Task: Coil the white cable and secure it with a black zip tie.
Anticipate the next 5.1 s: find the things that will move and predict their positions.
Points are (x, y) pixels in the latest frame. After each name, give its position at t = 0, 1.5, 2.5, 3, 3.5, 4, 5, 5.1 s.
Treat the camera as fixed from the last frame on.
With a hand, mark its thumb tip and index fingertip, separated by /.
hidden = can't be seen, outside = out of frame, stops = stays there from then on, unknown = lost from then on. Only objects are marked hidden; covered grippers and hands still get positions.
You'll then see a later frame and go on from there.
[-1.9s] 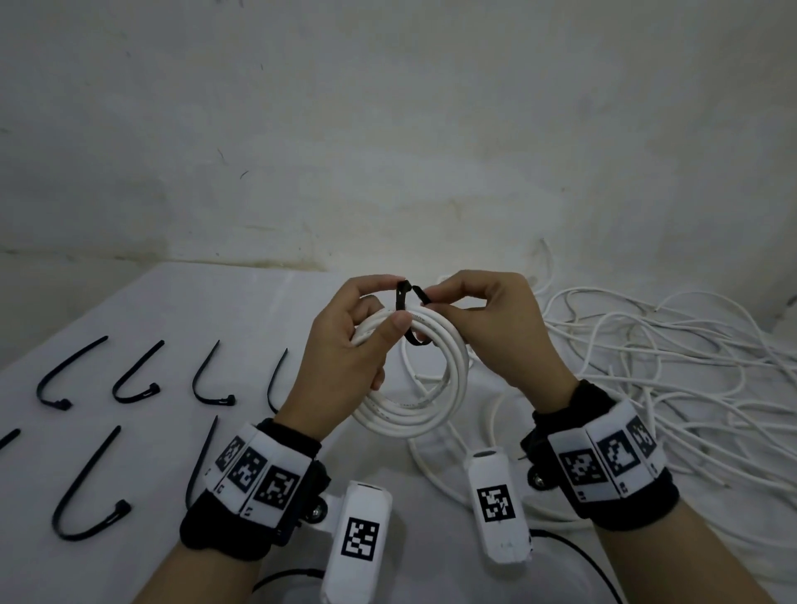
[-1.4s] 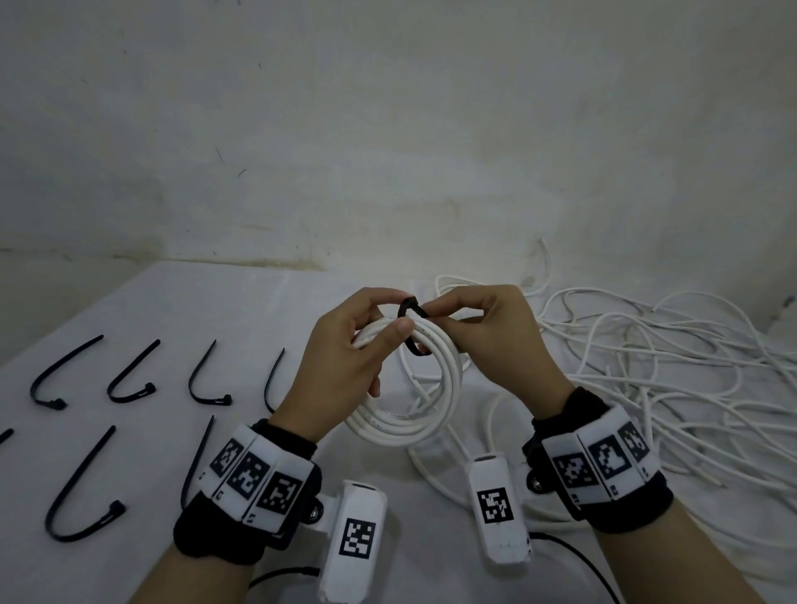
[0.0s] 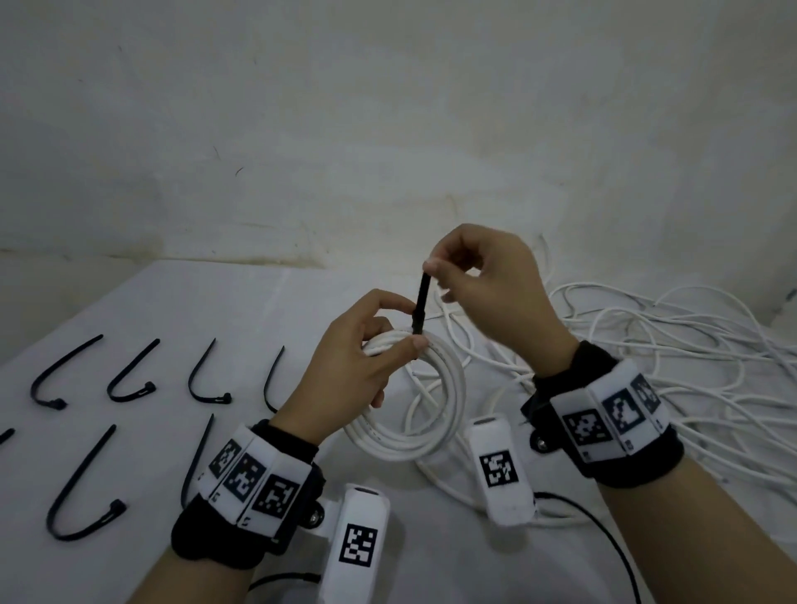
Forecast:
white cable: (407, 394) (385, 343) (401, 361) (406, 357) (411, 351) (407, 358) (403, 367) (401, 366)
black zip tie: (421, 309) (379, 255) (382, 274) (383, 271) (403, 269) (402, 276) (375, 287) (372, 286)
left hand: (426, 329)/(418, 311) (315, 271)/(372, 290) (381, 298)/(386, 331) (381, 295)/(393, 327) (375, 308)/(379, 301) (372, 308)/(375, 304) (373, 308)/(398, 318) (371, 308)/(395, 317)
right hand: (424, 260)/(433, 267) (400, 301)/(395, 299) (411, 331)/(423, 309) (418, 316)/(429, 302) (430, 318)/(428, 316) (423, 343)/(421, 324) (414, 340)/(416, 323) (411, 341)/(415, 322)

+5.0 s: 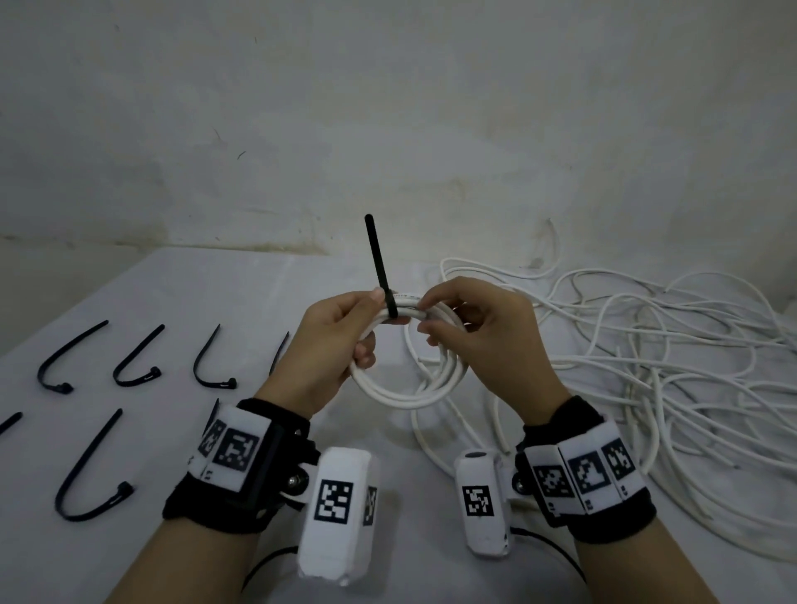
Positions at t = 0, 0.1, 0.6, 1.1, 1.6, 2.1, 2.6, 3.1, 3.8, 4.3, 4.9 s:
white cable: (408, 351) (407, 350) (402, 348) (403, 352) (396, 359) (388, 359) (396, 356) (415, 334) (336, 273) (196, 262) (182, 268)
black zip tie: (380, 269) (377, 268) (376, 262) (380, 267) (382, 270) (379, 271) (381, 267) (408, 250) (339, 207) (200, 225) (188, 242)
left hand: (378, 291)/(403, 301) (376, 291)/(401, 301) (378, 287)/(401, 300) (384, 290)/(403, 304) (387, 300)/(397, 299) (384, 302)/(394, 299) (377, 277)/(400, 296) (382, 304)/(394, 299) (296, 253)/(313, 240) (164, 246)/(180, 244) (203, 257)/(184, 255)
right hand: (420, 324)/(423, 306) (417, 324)/(421, 305) (426, 302)/(432, 308) (420, 311)/(430, 309) (413, 309)/(415, 308) (411, 321)/(421, 322) (415, 305)/(426, 301) (440, 288)/(438, 286) (416, 267)/(399, 272) (397, 342)/(390, 327) (394, 344)/(378, 318)

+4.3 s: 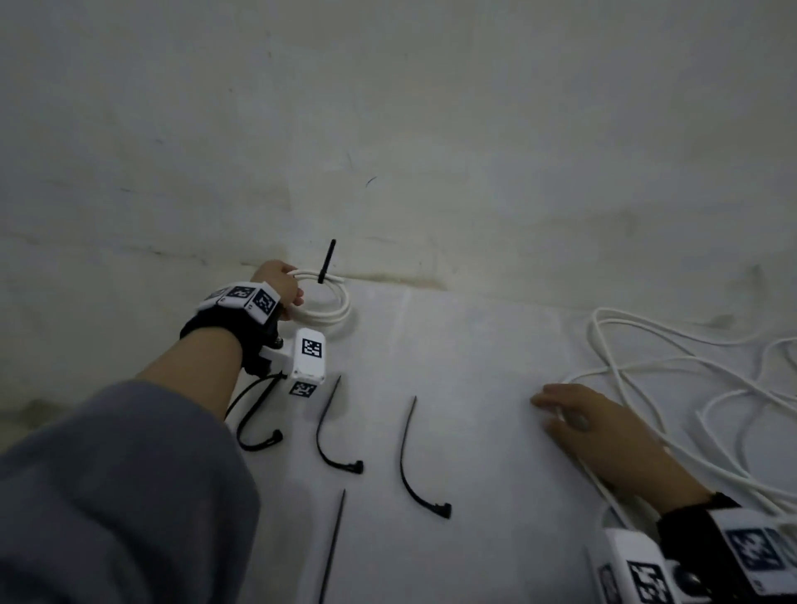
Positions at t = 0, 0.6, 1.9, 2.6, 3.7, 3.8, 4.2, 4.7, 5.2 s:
white cable: (319, 299) (302, 302) (294, 305) stops
black zip tie: (327, 262) (313, 276) stops
white cable: hidden hidden hidden (788, 557) outside outside outside outside outside
left hand: (289, 279)/(302, 276) (323, 289)/(302, 284) (513, 318)/(513, 318) (684, 516)/(695, 484) outside outside outside outside (713, 386)/(689, 484)
right hand: (545, 424)/(535, 401) (540, 425)/(525, 392) (649, 413)/(630, 407) outside outside outside outside outside outside

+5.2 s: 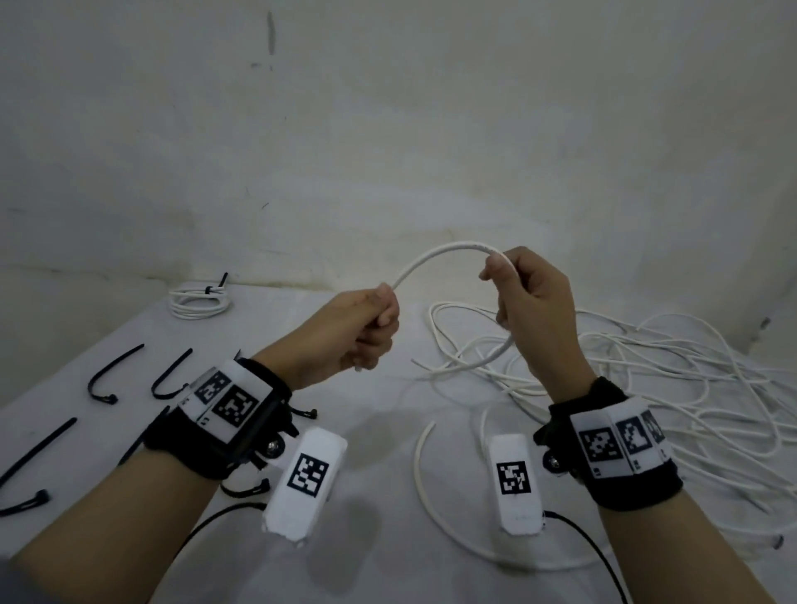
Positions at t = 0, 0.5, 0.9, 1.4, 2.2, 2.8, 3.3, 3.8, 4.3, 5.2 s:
white cable: (471, 249) (392, 246) (392, 307) (407, 326) (371, 306) (353, 294) (358, 325) (384, 352) (372, 333) (352, 314)
left hand: (389, 280)/(378, 319) (270, 198)/(283, 222) (387, 268)/(387, 300) (380, 293)/(386, 330) (321, 286)/(330, 305) (294, 284)/(305, 298) (316, 292)/(331, 310) (363, 308)/(379, 332) (337, 300)/(343, 318) (310, 286)/(318, 301)
right hand: (493, 255)/(488, 281) (474, 323)/(458, 315) (413, 333)/(381, 339) (410, 283)/(424, 307) (432, 305)/(432, 322) (472, 335)/(464, 327) (404, 359)/(388, 372) (375, 344)/(395, 332) (469, 331)/(468, 334) (485, 336)/(498, 349)

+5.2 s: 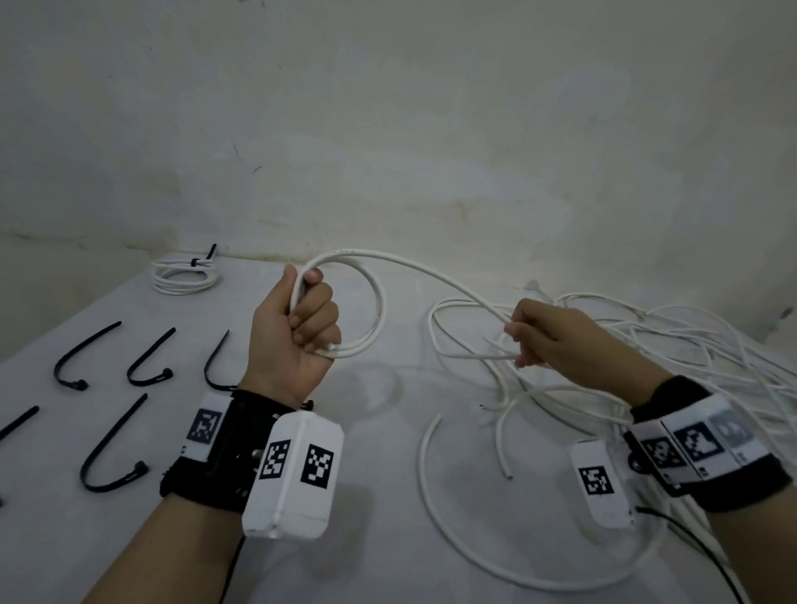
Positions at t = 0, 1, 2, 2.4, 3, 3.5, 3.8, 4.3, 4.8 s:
white cable: (355, 296) (365, 322) (405, 357) (421, 350) (424, 364) (366, 306) (360, 302) (340, 289) (374, 316)
left hand: (306, 264)/(316, 281) (317, 274)/(339, 295) (374, 281)/(386, 329) (404, 314)/(406, 312) (399, 299)/(393, 342) (314, 268)/(315, 306) (299, 267)/(309, 304) (273, 262)/(289, 296) (324, 272)/(341, 307)
right hand: (505, 325)/(519, 340) (449, 354)/(403, 375) (418, 319)/(394, 296) (412, 304)/(405, 301) (399, 314)/(402, 312) (534, 320)/(531, 328) (539, 315)/(538, 305) (527, 334)/(509, 324) (448, 356)/(416, 375)

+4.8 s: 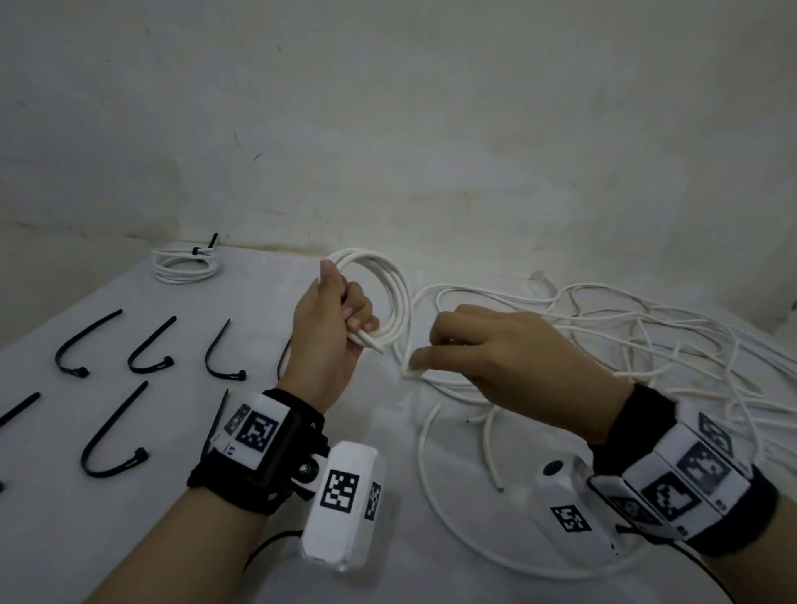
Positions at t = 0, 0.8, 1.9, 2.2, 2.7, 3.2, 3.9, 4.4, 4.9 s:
white cable: (375, 303) (424, 348) (426, 345) (423, 349) (379, 301) (353, 284) (396, 316) (419, 337) (414, 337)
left hand: (324, 258)/(341, 294) (393, 275)/(391, 319) (401, 299)/(420, 314) (394, 295)/(381, 327) (337, 268)/(329, 298) (302, 258)/(305, 288) (374, 284)/(382, 316) (409, 281)/(417, 308) (408, 293)/(413, 313)
right hand: (450, 343)/(417, 362) (405, 279)/(399, 271) (421, 291)/(409, 291) (411, 295)/(403, 288) (515, 328)/(507, 331) (529, 321)/(522, 319) (407, 352)/(407, 347) (408, 295)/(428, 290) (427, 295)/(411, 280)

